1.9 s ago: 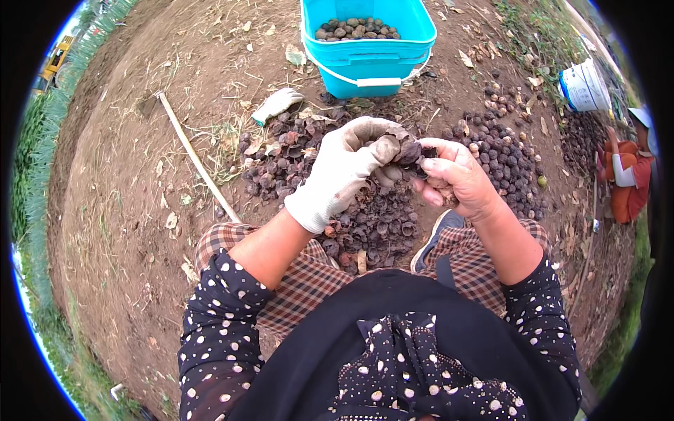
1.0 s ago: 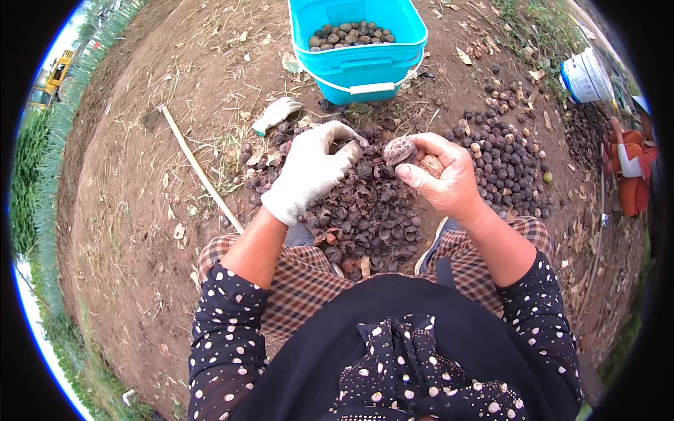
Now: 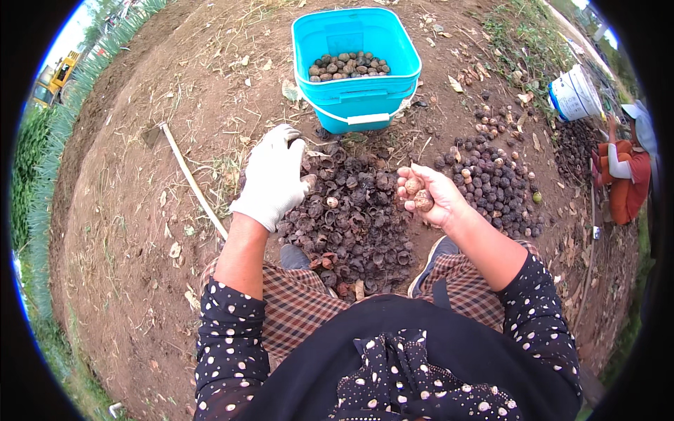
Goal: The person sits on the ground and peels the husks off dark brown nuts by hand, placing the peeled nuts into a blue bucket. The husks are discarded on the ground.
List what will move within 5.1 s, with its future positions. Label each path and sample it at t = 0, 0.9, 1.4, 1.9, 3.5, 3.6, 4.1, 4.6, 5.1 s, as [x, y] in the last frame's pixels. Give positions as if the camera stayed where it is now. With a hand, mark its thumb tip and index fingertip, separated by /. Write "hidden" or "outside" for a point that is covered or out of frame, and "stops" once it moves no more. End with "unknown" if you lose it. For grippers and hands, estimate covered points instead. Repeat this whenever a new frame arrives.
round dark brown walnut: hidden hidden [444, 160] [379, 162] [399, 175] [392, 168] [402, 169] [395, 186] [402, 188]
left hand: [308, 172]/[307, 141] [335, 230]/[338, 204] [355, 216]/[352, 190] [391, 168]/[383, 155] [392, 169]/[397, 161] [382, 159]/[394, 158] [401, 168]/[405, 167] [404, 187]/[404, 182] [399, 184]/[405, 180]
right hand: [412, 162]/[400, 171] [446, 189]/[452, 178] [442, 165]/[446, 154] [393, 188]/[389, 143] [427, 161]/[401, 156] [428, 168]/[404, 152] [394, 188]/[410, 142] [398, 205]/[393, 164] [392, 207]/[393, 165]

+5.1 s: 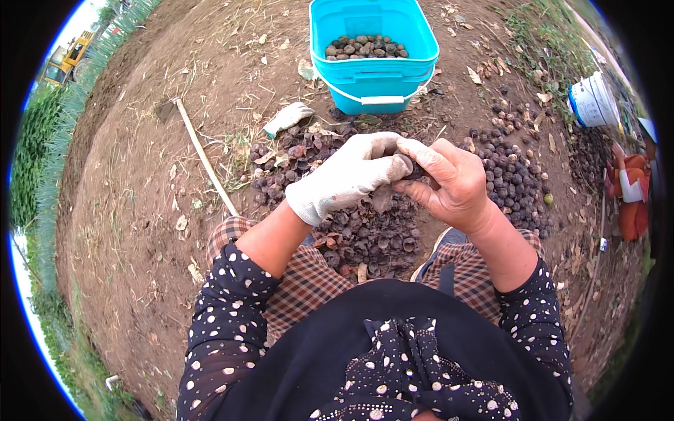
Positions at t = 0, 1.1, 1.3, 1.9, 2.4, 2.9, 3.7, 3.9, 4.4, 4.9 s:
round dark brown walnut: [412, 167] [410, 154] [403, 153] [404, 170] [395, 170] [388, 180] [385, 188] [382, 193] [389, 152] [405, 165]
left hand: [409, 163]/[416, 160] [399, 163]/[409, 134] [413, 175]/[406, 134] [406, 188]/[400, 157] [403, 189]/[399, 162] [398, 200]/[391, 177] [390, 209]/[386, 184] [384, 210]/[386, 186] [399, 183]/[408, 136] [408, 192]/[412, 144]
right hand: [400, 186]/[403, 142] [420, 156]/[413, 129] [420, 164]/[411, 131] [422, 180]/[406, 147] [402, 171]/[404, 156] [406, 186]/[403, 172] [404, 194]/[409, 189] [402, 199]/[407, 194] [405, 168]/[400, 169] [419, 149]/[418, 163]

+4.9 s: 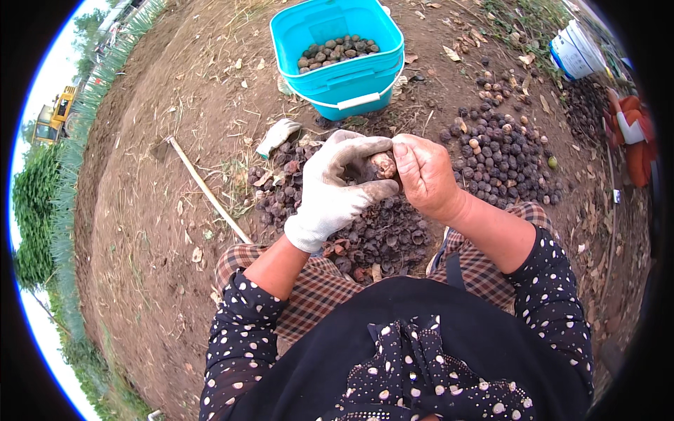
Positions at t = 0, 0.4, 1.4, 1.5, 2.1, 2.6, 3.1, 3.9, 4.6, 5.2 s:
round dark brown walnut: [381, 165] [371, 157] [368, 163] [370, 164] [371, 156] [375, 157] [372, 175] [361, 145] [343, 137] outside
left hand: [390, 191]/[384, 143] [383, 181]/[375, 135] [384, 177]/[375, 138] [383, 179]/[372, 140] [377, 182]/[373, 134] [384, 176]/[366, 153] [384, 189]/[367, 175] [348, 143]/[373, 123] [320, 119]/[357, 128] [250, 61]/[277, 39]
right hand: [390, 147]/[395, 160] [391, 167]/[377, 158] [378, 167]/[381, 150] [382, 164]/[380, 152] [392, 146]/[388, 140] [378, 158]/[376, 155] [376, 164]/[380, 167] [405, 126]/[404, 124] [386, 162]/[401, 170] [402, 226]/[409, 206]

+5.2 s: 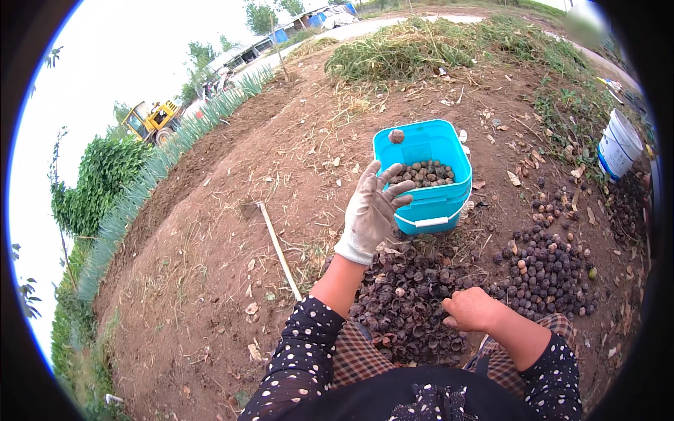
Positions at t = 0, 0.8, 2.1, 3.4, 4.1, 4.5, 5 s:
brown walnut: hidden hidden [496, 249] [399, 236] [378, 230] [382, 242] hidden
orange-tan walnut with split husk: hidden hidden [494, 244] [455, 271] [462, 269] [460, 269] [447, 280]
dark wrinkled walnut: hidden hidden [504, 251] [476, 288] [476, 287] [474, 293] [466, 286]
left hand: [371, 179]/[388, 165] [407, 316]/[413, 301] [404, 301]/[409, 282] [386, 215]/[410, 212] [380, 233]/[388, 214] [386, 260]/[389, 226] [428, 298]/[440, 252]
right hand: [446, 324]/[455, 310] [453, 320]/[459, 313] [500, 240]/[497, 233] [465, 263]/[451, 255] [470, 270]/[455, 249] [462, 274]/[454, 256] [440, 292]/[445, 269]

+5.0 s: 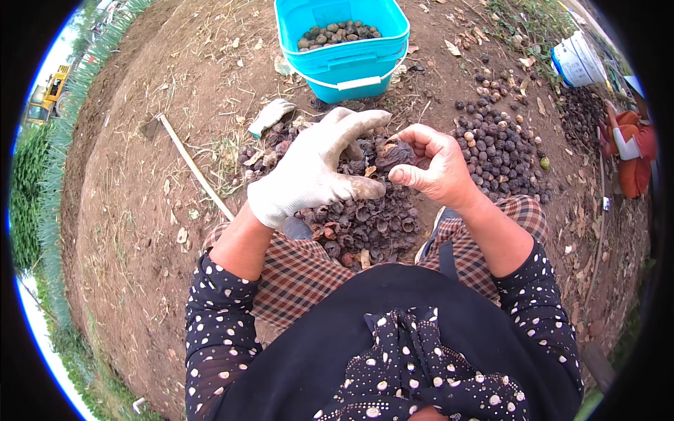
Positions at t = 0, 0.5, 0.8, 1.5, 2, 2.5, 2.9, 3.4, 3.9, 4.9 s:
orange-tan walnut with split husk: [395, 157] [394, 150] [401, 150] [399, 152] [330, 133] [326, 74] [322, 34] outside hidden hidden
dark wrinkled walnut: [423, 164] [430, 165] [429, 166] [427, 167] [426, 168] [386, 144] [390, 167] [404, 145] [392, 146] [384, 160]
left hand: [373, 184]/[379, 118] [393, 167]/[384, 144] [393, 167]/[386, 144] [409, 165]/[399, 154] [339, 103]/[357, 112] [391, 143]/[397, 148] [397, 131]/[393, 161] [322, 37]/[341, 57] [397, 176]/[397, 132] [383, 178]/[397, 139]
right hand: [389, 175]/[388, 141] [392, 173]/[397, 123] [406, 152]/[398, 130] [414, 151]/[402, 132] [441, 99]/[394, 107] [426, 126]/[390, 109] [389, 186]/[387, 139] [401, 158]/[406, 132] [399, 156]/[398, 131] [405, 162]/[379, 158]

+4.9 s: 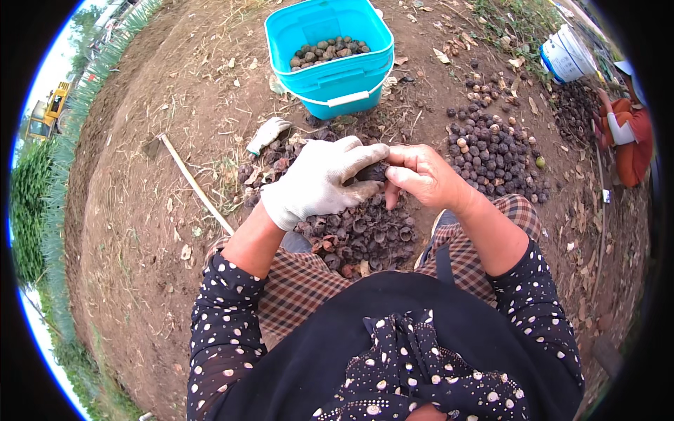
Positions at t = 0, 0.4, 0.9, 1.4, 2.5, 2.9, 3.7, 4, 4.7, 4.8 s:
dark wrinkled walnut: [371, 172] [375, 179] [370, 161] [370, 160] [372, 169] [373, 169] [372, 174] [377, 171] [381, 152] [385, 157]
left hand: [370, 189]/[381, 151] [371, 197]/[387, 158] [374, 182]/[380, 142] [378, 163]/[380, 144] [382, 191]/[387, 151] [381, 189]/[387, 147] [376, 198]/[383, 154] [385, 199]/[392, 147] [388, 169]/[384, 133] [389, 175]/[385, 136]
right hand: [391, 172]/[366, 171] [389, 181]/[365, 177] [387, 173]/[379, 175] [389, 175]/[380, 180] [389, 182]/[394, 179] [390, 179]/[397, 175] [389, 177]/[396, 178] [398, 170]/[394, 169] [390, 169]/[390, 147] [394, 169]/[390, 151]

